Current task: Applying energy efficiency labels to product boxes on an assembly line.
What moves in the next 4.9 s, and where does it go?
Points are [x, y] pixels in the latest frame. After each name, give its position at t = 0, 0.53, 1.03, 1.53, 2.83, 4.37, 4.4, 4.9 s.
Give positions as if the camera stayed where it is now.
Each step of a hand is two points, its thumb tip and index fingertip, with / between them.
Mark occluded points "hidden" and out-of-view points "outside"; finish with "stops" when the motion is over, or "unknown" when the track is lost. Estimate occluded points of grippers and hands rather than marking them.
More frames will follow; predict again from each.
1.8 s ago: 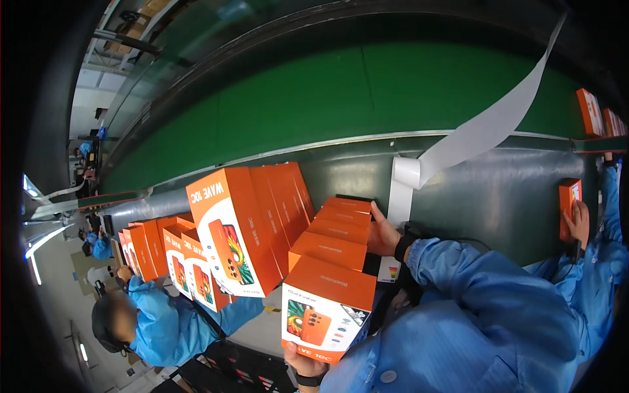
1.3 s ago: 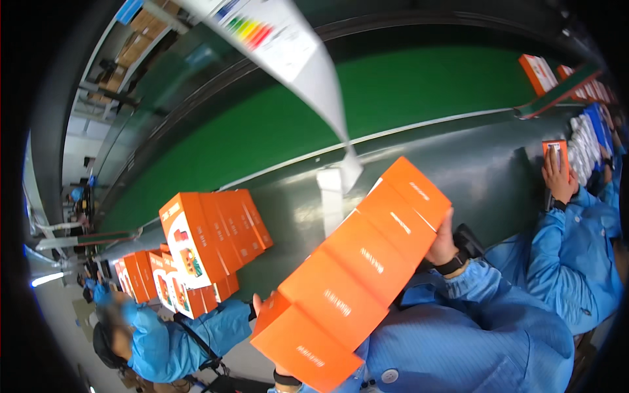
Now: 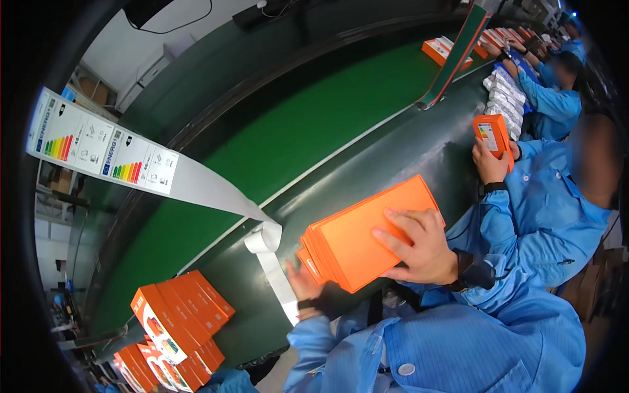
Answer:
stack of orange phone boxes: [364, 239] [354, 252] [357, 248] [348, 259] stops
orange phone box: [378, 232] [358, 253] [359, 249] [347, 281] stops
strip of energy labels on backing paper: [187, 179] [187, 179] [187, 179] [147, 156] [183, 266] [90, 219] stops
energy label sticker: [141, 163] [141, 163] [141, 163] [146, 158] [130, 279] [101, 310] [100, 312] [101, 315]
energy label sticker: [74, 138] [74, 138] [74, 138] [78, 127] hidden [41, 213] [41, 214] [47, 209]
energy label sticker: hidden hidden hidden [68, 74] hidden hidden hidden [50, 100]
left hand: [287, 262]/[310, 246] [288, 268]/[312, 255] [290, 263]/[314, 253] [142, 173]/[138, 157] [101, 234]/[130, 193] [70, 245]/[84, 213] [71, 245]/[83, 213] [72, 251]/[81, 221]
right hand: [382, 273]/[377, 231] [411, 202]/[394, 167] [378, 202]/[361, 199] [272, 116]/[246, 90] [106, 232]/[80, 202] [90, 240]/[80, 223] [88, 238]/[79, 223] [88, 245]/[83, 229]

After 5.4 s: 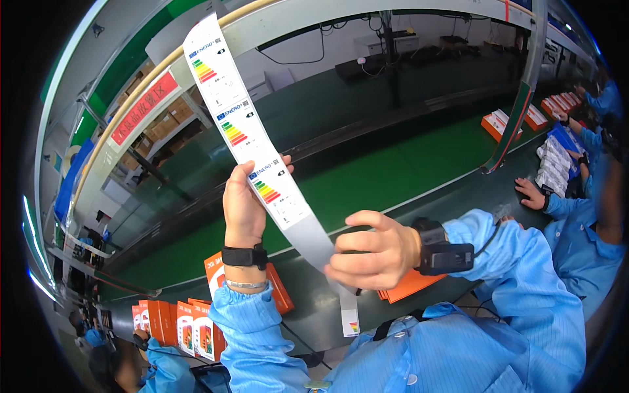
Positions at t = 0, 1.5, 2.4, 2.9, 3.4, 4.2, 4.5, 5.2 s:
orange phone box: [413, 285] [413, 285] [420, 264] [420, 264] [421, 263] [417, 259] [437, 262] [533, 192]
strip of energy labels on backing paper: [267, 182] [320, 164] [320, 164] [320, 164] [320, 164] [320, 164] [320, 164] [286, 122]
energy label sticker: hidden [388, 311] [410, 273] [408, 275] [408, 274] [404, 274] [432, 265] hidden
energy label sticker: [278, 194] [279, 111] [279, 111] [279, 111] [279, 111] [279, 111] [279, 111] [284, 115]
energy label sticker: [244, 133] hidden hidden hidden hidden hidden [234, 66] [241, 65]
left hand: [249, 162]/[272, 151] [391, 327]/[379, 319] [406, 302]/[375, 266] unknown
right hand: [345, 259]/[336, 262] [409, 317]/[395, 320] [421, 266]/[421, 265] [418, 268]/[419, 268] [418, 268]/[419, 267] [431, 281]/[435, 232] [473, 238]/[464, 231] [451, 140]/[448, 125]

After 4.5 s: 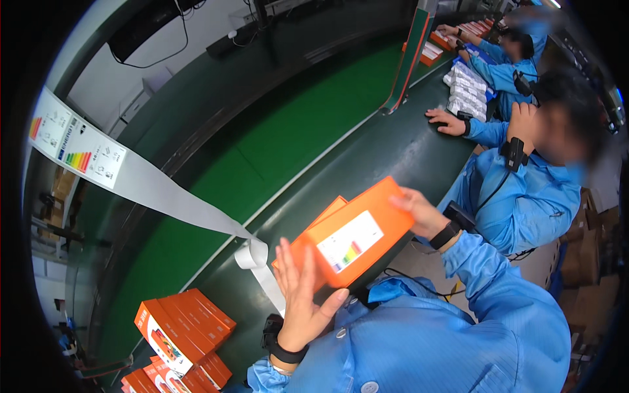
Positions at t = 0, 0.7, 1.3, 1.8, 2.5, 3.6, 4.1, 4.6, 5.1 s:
orange phone box: [356, 234] [452, 123] [452, 123] [452, 123] [452, 123] [452, 123] [452, 123] [452, 123] hidden
orange phone box: [328, 211] [328, 211] [328, 211] [328, 211] [328, 211] [328, 211] [328, 211] [328, 211] [323, 248]
strip of energy labels on backing paper: [157, 189] [115, 157] [91, 171] [142, 274] [157, 270] [170, 212] stops
energy label sticker: [92, 154] [100, 153] [90, 206] [198, 334] hidden [275, 258] [289, 316] [326, 257] [320, 262]
energy label sticker: [49, 123] [55, 117] hidden [127, 313] hidden hidden hidden hidden hidden
left hand: [346, 294]/[306, 247] [85, 155]/[84, 144] [69, 175]/[84, 155] [169, 316]/[175, 296] [171, 323]/[187, 311] [244, 333]/[231, 326] [296, 325]/[284, 316] [296, 301]/[255, 283] [323, 289]/[286, 269]
right hand: [390, 197]/[378, 190] [328, 90]/[321, 71] [82, 172]/[71, 156] [203, 315]/[182, 320] unknown

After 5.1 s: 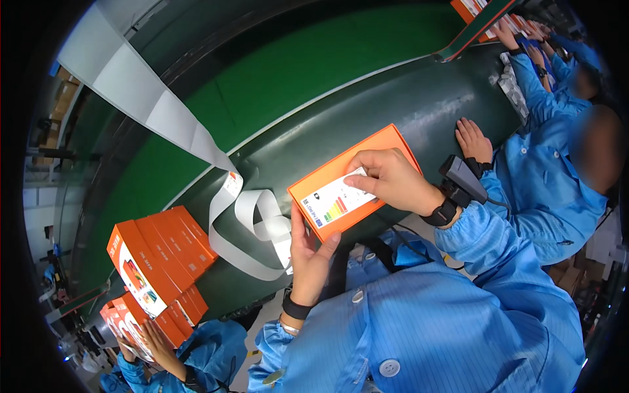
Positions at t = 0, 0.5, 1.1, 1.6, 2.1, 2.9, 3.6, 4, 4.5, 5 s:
orange phone box: [355, 182] [351, 186] [353, 181] [366, 174] [368, 174] [484, 157] stops
strip of energy labels on backing paper: [162, 108] [162, 108] [162, 108] [162, 108] [162, 108] [197, 111] [165, 221] [176, 218] [170, 192] [194, 115]
energy label sticker: [339, 198] [336, 203] [336, 202] [319, 208] [339, 186] [436, 122] stops
energy label sticker: hidden hidden hidden hidden hidden hidden [238, 258] [243, 259] [308, 276] [336, 246]
right hand: [349, 183]/[350, 178] [346, 187]/[346, 182] [344, 184]/[344, 179] [322, 209]/[311, 162] [388, 150]/[384, 135] [438, 102]/[443, 90] [249, 257]/[221, 236] [253, 249]/[238, 239] [307, 262]/[296, 255] [342, 243]/[322, 204]

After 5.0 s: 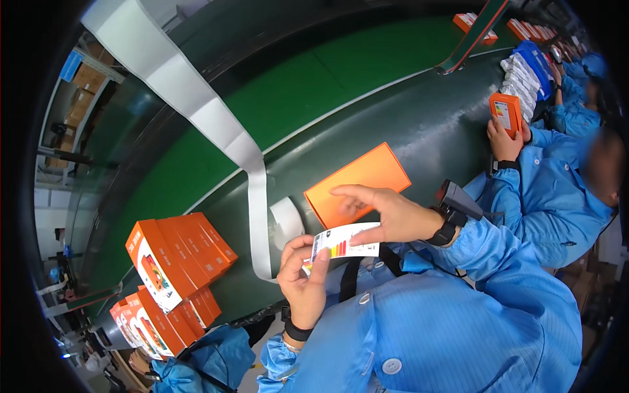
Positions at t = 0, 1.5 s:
energy label sticker: [346, 243] [343, 204]
left hand: [326, 253]/[325, 250] [344, 233]/[321, 213]
right hand: [352, 240]/[333, 204] [350, 188]/[352, 186]

